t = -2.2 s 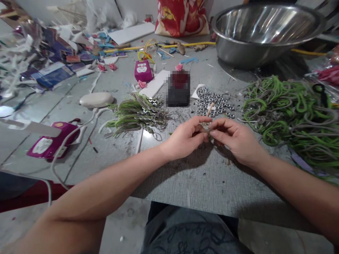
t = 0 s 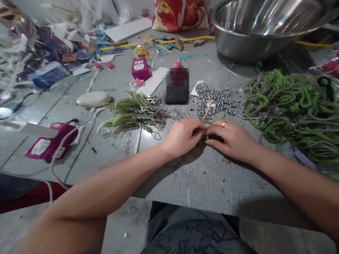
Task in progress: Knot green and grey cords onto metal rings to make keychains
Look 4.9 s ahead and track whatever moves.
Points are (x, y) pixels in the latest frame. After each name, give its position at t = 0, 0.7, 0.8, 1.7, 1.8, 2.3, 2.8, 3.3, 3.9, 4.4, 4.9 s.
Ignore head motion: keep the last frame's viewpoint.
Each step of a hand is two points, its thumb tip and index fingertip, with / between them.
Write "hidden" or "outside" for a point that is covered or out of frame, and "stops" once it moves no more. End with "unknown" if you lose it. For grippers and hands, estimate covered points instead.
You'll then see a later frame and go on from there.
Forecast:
green and grey knotted cords: (207, 129) (207, 129) (207, 129) (208, 130) (208, 130) (206, 133) (203, 135) (205, 130) stops
left hand: (200, 132)/(204, 134) (202, 139)/(204, 138) (202, 137)/(204, 138) (201, 137)/(204, 138) (200, 135)/(204, 136) (189, 131)/(204, 124) (191, 121)/(194, 112) (206, 139)/(202, 117) (204, 145)/(189, 117) (197, 134)/(191, 125) (199, 131)/(196, 133)
right hand: (207, 140)/(206, 137) (209, 138)/(208, 136) (209, 138)/(207, 136) (209, 142)/(209, 142) (210, 144)/(209, 145) (211, 157)/(210, 159) unknown

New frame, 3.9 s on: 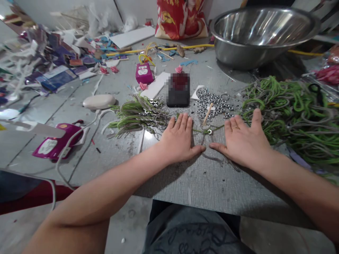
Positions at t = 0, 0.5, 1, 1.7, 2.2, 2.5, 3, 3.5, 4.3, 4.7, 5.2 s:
left hand: (204, 146)/(191, 119) (198, 136)/(192, 127) (200, 133)/(197, 135) (188, 136)/(190, 135) (200, 140)/(195, 139) (196, 144)/(192, 145) (197, 137)/(191, 137) (204, 141)/(193, 138) (196, 145)/(189, 146) (192, 136)/(187, 137) (201, 141)/(194, 134)
right hand: (209, 144)/(222, 121) (217, 133)/(218, 123) (212, 132)/(212, 134) (217, 134)/(217, 134) (213, 137)/(215, 137) (216, 140)/(217, 142) (214, 133)/(214, 134) (212, 136)/(215, 135) (216, 140)/(218, 142) (216, 134)/(218, 136) (215, 135)/(216, 134)

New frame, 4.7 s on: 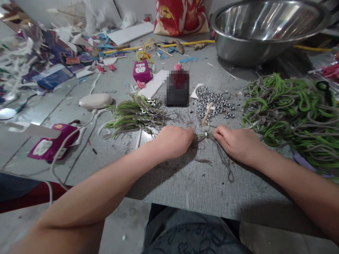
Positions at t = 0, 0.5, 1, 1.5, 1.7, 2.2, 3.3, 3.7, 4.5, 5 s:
green and grey knotted cords: (206, 135) (206, 134) (205, 135) (204, 135) (205, 134) (204, 135) (202, 135) (205, 136) (213, 133) (212, 135)
left hand: (191, 137)/(186, 137) (200, 142)/(193, 135) (207, 166)/(190, 156) (193, 132)/(198, 133) (190, 133)/(199, 133) (191, 131)/(198, 132) (196, 139)/(200, 143) (190, 133)/(198, 135) (212, 143)/(208, 135) (211, 138)/(210, 142)
right hand: (215, 135)/(217, 137) (215, 136)/(216, 135) (211, 146)/(214, 143) (219, 121)/(213, 119) (217, 120)/(211, 118) (213, 113)/(212, 115) (203, 143)/(206, 143) (224, 131)/(221, 132) (218, 131)/(229, 127) (214, 132)/(223, 130)

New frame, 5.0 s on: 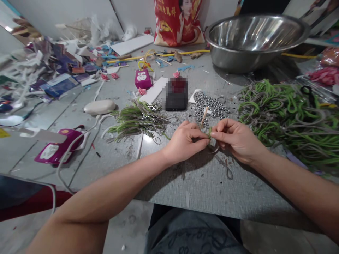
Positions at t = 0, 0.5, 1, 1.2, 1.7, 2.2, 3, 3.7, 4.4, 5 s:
green and grey knotted cords: (210, 136) (204, 137) (204, 137) (203, 137) (203, 142) (207, 138) stops
short pale grey cord scrap: (215, 151) (215, 151) (219, 149) (239, 125) (238, 115) stops
left hand: (208, 140)/(208, 144) (200, 135)/(197, 139) (200, 134)/(196, 137) (200, 135)/(195, 137) (203, 142)/(200, 144) (205, 141)/(207, 139) (207, 139)/(204, 148) (203, 141)/(202, 145) (195, 144)/(198, 143) (197, 144)/(199, 142)
right hand: (211, 134)/(219, 131) (222, 130)/(232, 135) (227, 147)/(233, 150) (240, 126)/(244, 127) (206, 146)/(196, 133) (214, 133)/(212, 136) (210, 142)/(200, 137) (211, 142)/(205, 141) (210, 141)/(210, 144) (209, 141)/(209, 144)

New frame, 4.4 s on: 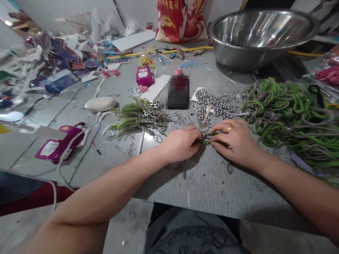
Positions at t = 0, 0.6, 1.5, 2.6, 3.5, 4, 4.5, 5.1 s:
green and grey knotted cords: (207, 138) (206, 137) (204, 138) (198, 139) (200, 139) (192, 138) (193, 135) (203, 136)
left hand: (197, 143)/(199, 142) (198, 143)/(200, 141) (200, 142)/(200, 143) (174, 143)/(174, 146) (174, 143)/(171, 147) (174, 137)/(172, 139) (185, 124)/(186, 127) (199, 130)/(198, 134)
right hand: (212, 140)/(212, 144) (211, 141)/(210, 143) (208, 142)/(205, 143) (207, 144)/(205, 141) (211, 148)/(215, 148) (200, 175)/(189, 149) (200, 174)/(188, 149) (208, 147)/(204, 145)

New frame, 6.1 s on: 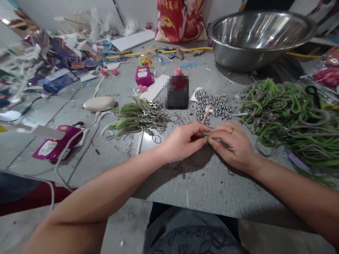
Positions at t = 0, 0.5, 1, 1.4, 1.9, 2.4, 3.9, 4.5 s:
left hand: (205, 140)/(210, 135) (203, 140)/(205, 144) (195, 140)/(196, 145) (199, 141)/(199, 145) (202, 146)/(202, 141) (202, 144)/(202, 141) (184, 141)/(182, 144) (177, 140)/(178, 142)

